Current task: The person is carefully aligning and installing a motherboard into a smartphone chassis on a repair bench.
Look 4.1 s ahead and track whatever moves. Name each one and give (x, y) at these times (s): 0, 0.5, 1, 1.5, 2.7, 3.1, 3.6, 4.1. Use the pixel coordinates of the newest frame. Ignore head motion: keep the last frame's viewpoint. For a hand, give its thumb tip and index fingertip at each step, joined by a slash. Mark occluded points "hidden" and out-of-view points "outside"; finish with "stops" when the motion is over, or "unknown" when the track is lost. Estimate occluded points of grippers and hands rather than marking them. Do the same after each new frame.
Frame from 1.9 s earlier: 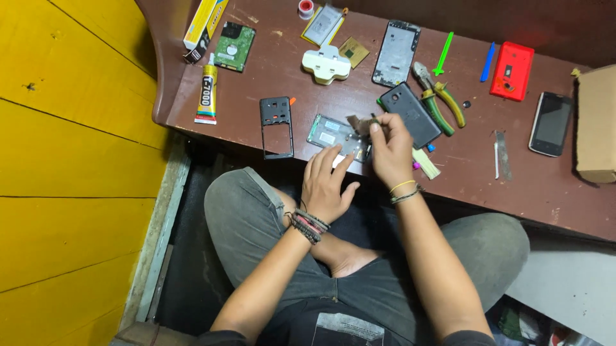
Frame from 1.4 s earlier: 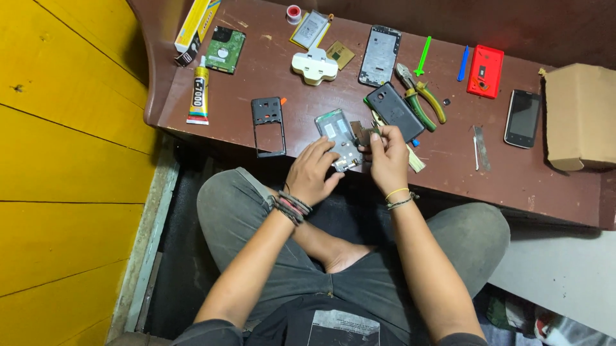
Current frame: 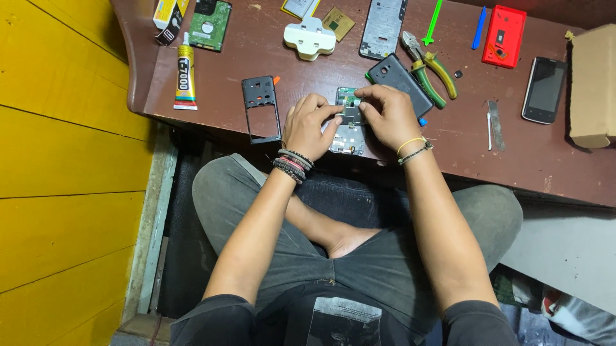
right hand: (364, 108)/(357, 96) (369, 105)/(361, 98) (367, 108)/(363, 101) (371, 109)/(367, 102) (369, 109)/(366, 104) (370, 110)/(366, 104) (361, 132)/(365, 97) (358, 131)/(364, 99)

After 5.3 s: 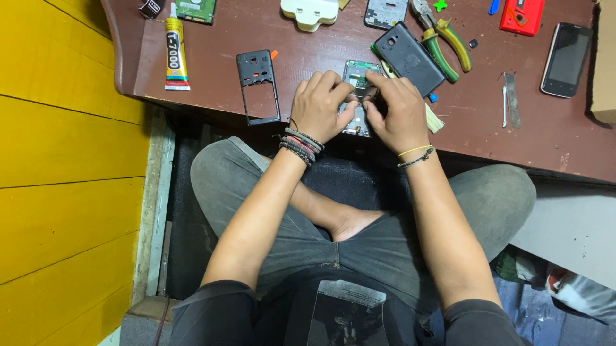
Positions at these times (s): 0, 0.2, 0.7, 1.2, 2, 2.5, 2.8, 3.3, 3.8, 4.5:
left hand: (353, 99)/(350, 92) (354, 97)/(350, 92) (353, 94)/(350, 92) (352, 97)/(352, 92) (362, 93)/(356, 87) (364, 90)/(360, 88) (361, 90)/(358, 87) (355, 89)/(359, 89) stops

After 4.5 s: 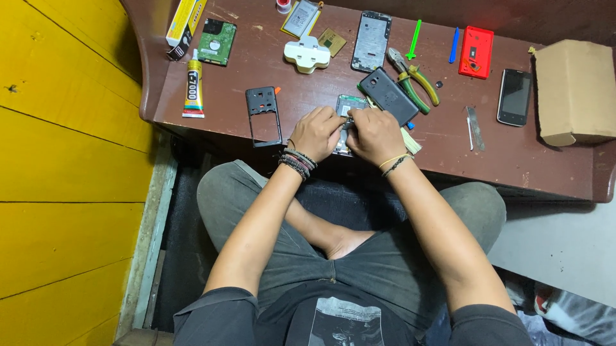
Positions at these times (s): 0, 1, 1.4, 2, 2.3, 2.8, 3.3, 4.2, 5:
small phone motherboard with dark shielding: (349, 120) (350, 120) (350, 120) (351, 119) (350, 120) (344, 109) (338, 104) (339, 131) (335, 126)
left hand: (339, 124)/(341, 125) (340, 124)/(342, 120) (340, 124)/(342, 120) (340, 123)/(343, 120) (340, 122)/(342, 118) (333, 115)/(334, 113) (328, 111)/(330, 110) (325, 132)/(328, 132) (325, 131)/(326, 134)
right hand: (351, 130)/(351, 112) (354, 134)/(346, 109) (353, 136)/(350, 109) (357, 130)/(350, 110) (357, 130)/(348, 110) (352, 137)/(355, 131) (354, 129)/(360, 126) (358, 127)/(359, 124) (348, 121)/(356, 122)

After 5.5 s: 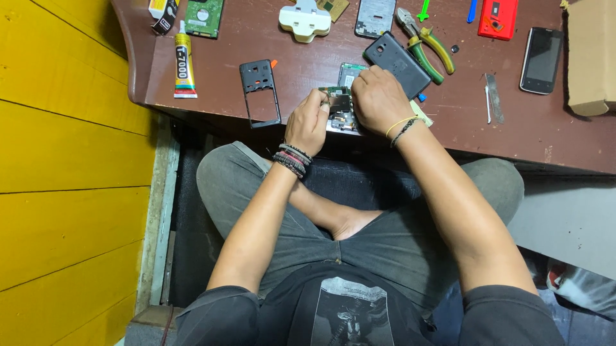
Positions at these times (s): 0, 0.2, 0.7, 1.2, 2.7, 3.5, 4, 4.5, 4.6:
small phone motherboard with dark shielding: (337, 100) (337, 99) (353, 80) (351, 88) (353, 89) (354, 88) stops
left hand: (325, 106)/(328, 107) (324, 106)/(327, 107) (332, 89)/(337, 82) (345, 106)/(345, 85) (347, 105)/(345, 87) (347, 95)/(342, 86) stops
right hand: (354, 94)/(361, 91) (354, 94)/(362, 92) (365, 98)/(363, 63) (365, 88)/(361, 82) (367, 89)/(361, 84) (368, 93)/(360, 79) (369, 86)/(361, 75) (366, 88)/(364, 77) (366, 87)/(365, 78)

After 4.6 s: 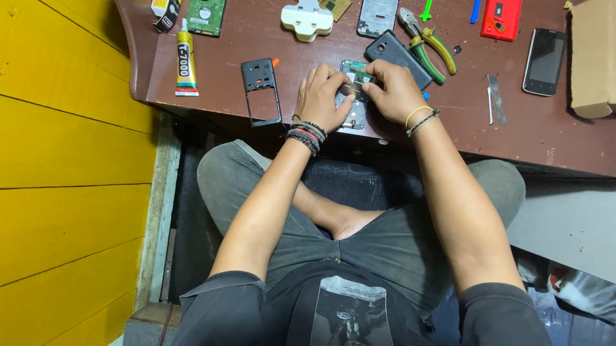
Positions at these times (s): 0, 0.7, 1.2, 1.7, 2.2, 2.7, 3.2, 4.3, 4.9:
right hand: (370, 87)/(368, 79) (365, 87)/(364, 78) (362, 85)/(361, 78) (363, 84)/(361, 77) (362, 85)/(361, 76) (363, 85)/(359, 74) (361, 84)/(358, 74) (364, 86)/(358, 74) (362, 87)/(354, 70)

